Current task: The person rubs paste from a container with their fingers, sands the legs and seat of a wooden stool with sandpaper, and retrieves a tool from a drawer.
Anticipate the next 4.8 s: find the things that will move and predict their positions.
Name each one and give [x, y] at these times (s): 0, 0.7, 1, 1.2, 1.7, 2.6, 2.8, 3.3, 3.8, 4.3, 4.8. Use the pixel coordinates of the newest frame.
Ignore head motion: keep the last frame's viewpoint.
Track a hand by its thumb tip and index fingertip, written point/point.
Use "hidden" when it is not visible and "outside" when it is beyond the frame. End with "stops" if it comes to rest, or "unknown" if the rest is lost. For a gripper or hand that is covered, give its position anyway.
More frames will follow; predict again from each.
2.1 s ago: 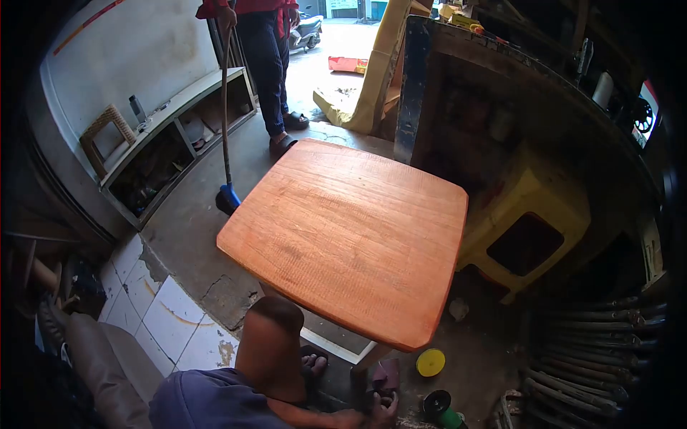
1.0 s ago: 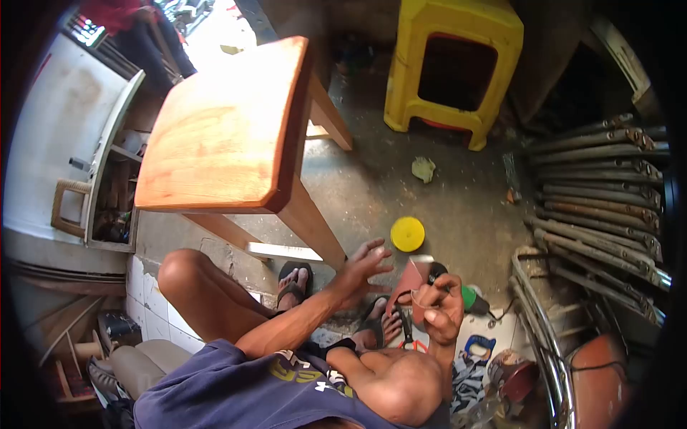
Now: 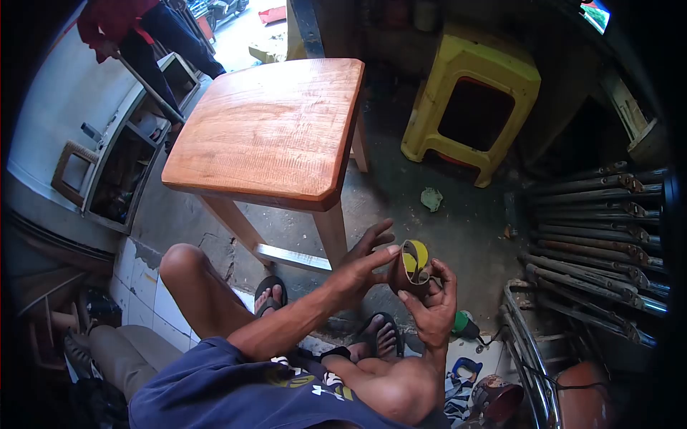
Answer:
wooden stool: [274, 145] [274, 145] [287, 144] [289, 147] [286, 145] [295, 138] [291, 138] [288, 136] [295, 145] stops
brown sandpaper sheet: [411, 270] [363, 231] [364, 241] [371, 204] [361, 159] [366, 197] [369, 191] [374, 175] [367, 257] [363, 262] [363, 264]
left hand: [393, 245]/[392, 227] [254, 216]/[269, 166] [258, 179]/[296, 149] [270, 185]/[294, 143] [271, 189]/[294, 145] [283, 196]/[296, 141] [279, 196]/[296, 142] [288, 196]/[293, 142] [287, 191]/[292, 138] [287, 189]/[289, 134] [283, 190]/[284, 136]
right hand: [403, 293]/[430, 264] [334, 258]/[353, 223] [333, 259]/[348, 222] [329, 258]/[349, 221] [331, 233]/[346, 198] [329, 234]/[347, 185] [311, 239]/[339, 195] [336, 238]/[347, 184] [330, 270]/[351, 240] [335, 280]/[350, 254] [335, 292]/[349, 264]

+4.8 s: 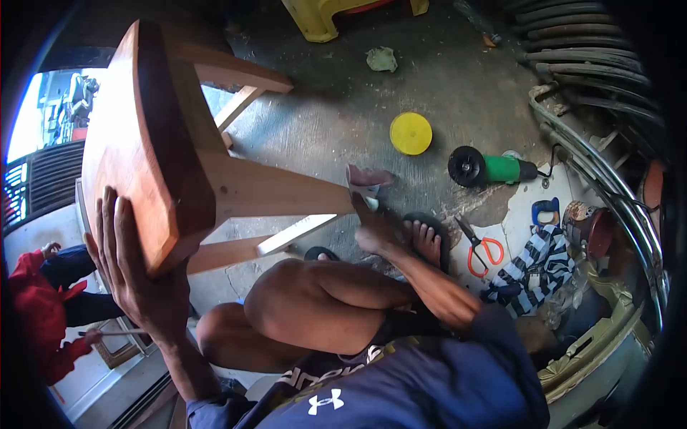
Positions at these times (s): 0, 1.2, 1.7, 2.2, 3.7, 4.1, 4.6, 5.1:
wooden stool: [180, 152] [177, 162] [179, 159] [146, 188] [171, 211] [166, 199] [152, 193] [144, 198]
brown sandpaper sheet: [367, 182] [363, 186] [282, 143] [206, 173] [290, 95] [293, 85] [240, 68] [190, 70]
left hand: [187, 233]/[121, 198] [175, 243]/[119, 200] [174, 241]/[119, 198] [156, 279]/[127, 257] [147, 313]/[119, 275] [150, 307]/[124, 271] [161, 303]/[137, 280] [136, 279]/[128, 269]
right hand: [363, 234]/[353, 194] [359, 230]/[346, 185] [321, 240]/[294, 182] [242, 230]/[191, 180] [287, 130]/[277, 106] [291, 122]/[284, 94] [240, 119]/[211, 76] [211, 101]/[178, 86]

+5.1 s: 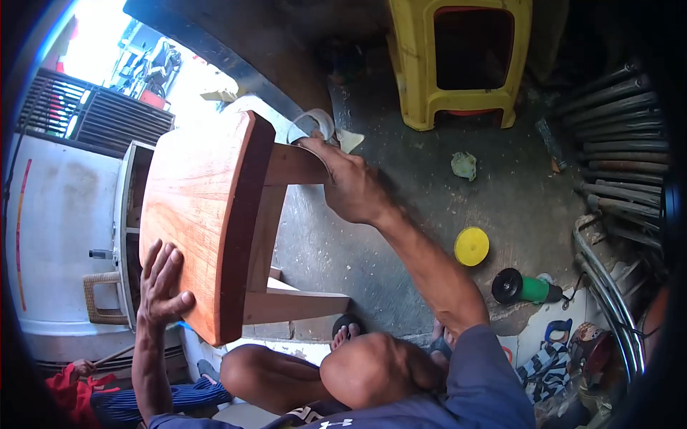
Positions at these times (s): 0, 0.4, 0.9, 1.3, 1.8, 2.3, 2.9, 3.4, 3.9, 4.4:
wooden stool: [228, 227] [209, 219] [211, 221] [205, 218] [200, 214] [225, 216] [216, 220] [218, 221] [224, 202] [237, 196]
brown sandpaper sheet: [320, 131] [331, 166] [288, 157] [322, 157] [210, 143] [151, 169] [143, 166] [138, 178] [181, 182] [372, 209]
left hand: [190, 294]/[192, 289] [155, 259]/[154, 240] [154, 259]/[151, 240] [155, 264]/[151, 241] [175, 312]/[146, 263] [132, 226]/[136, 211] [138, 225]/[142, 214] [139, 223]/[143, 212] [141, 219]/[144, 208] [134, 209]/[139, 195]
right hand: [330, 172]/[303, 141] [328, 192]/[305, 171] [325, 198]/[299, 171] [338, 205]/[313, 178] [181, 246]/[177, 204] [143, 224]/[145, 197] [139, 212]/[144, 188] [141, 223]/[145, 197] [193, 239]/[218, 222] [549, 252]/[568, 241]

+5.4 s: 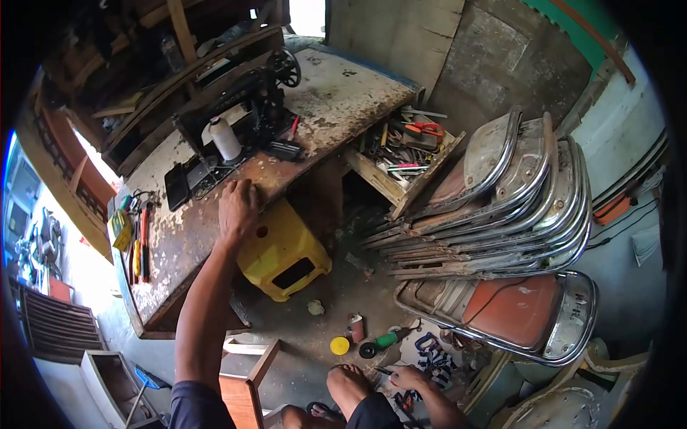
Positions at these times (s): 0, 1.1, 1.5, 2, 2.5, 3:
slim dark metal hand tool: hidden hidden [387, 152] [401, 155] [291, 387] hidden
left hand: [257, 192]/[255, 188] [253, 188]/[243, 178] [254, 189]/[245, 178] [255, 183]/[244, 176] [267, 366]/[279, 367] [185, 412]/[179, 411]
right hand: [388, 377]/[387, 367] [393, 174]/[388, 165] [387, 158]/[386, 149] [411, 158]/[401, 156] [296, 399]/[284, 376] [279, 378]/[283, 382]

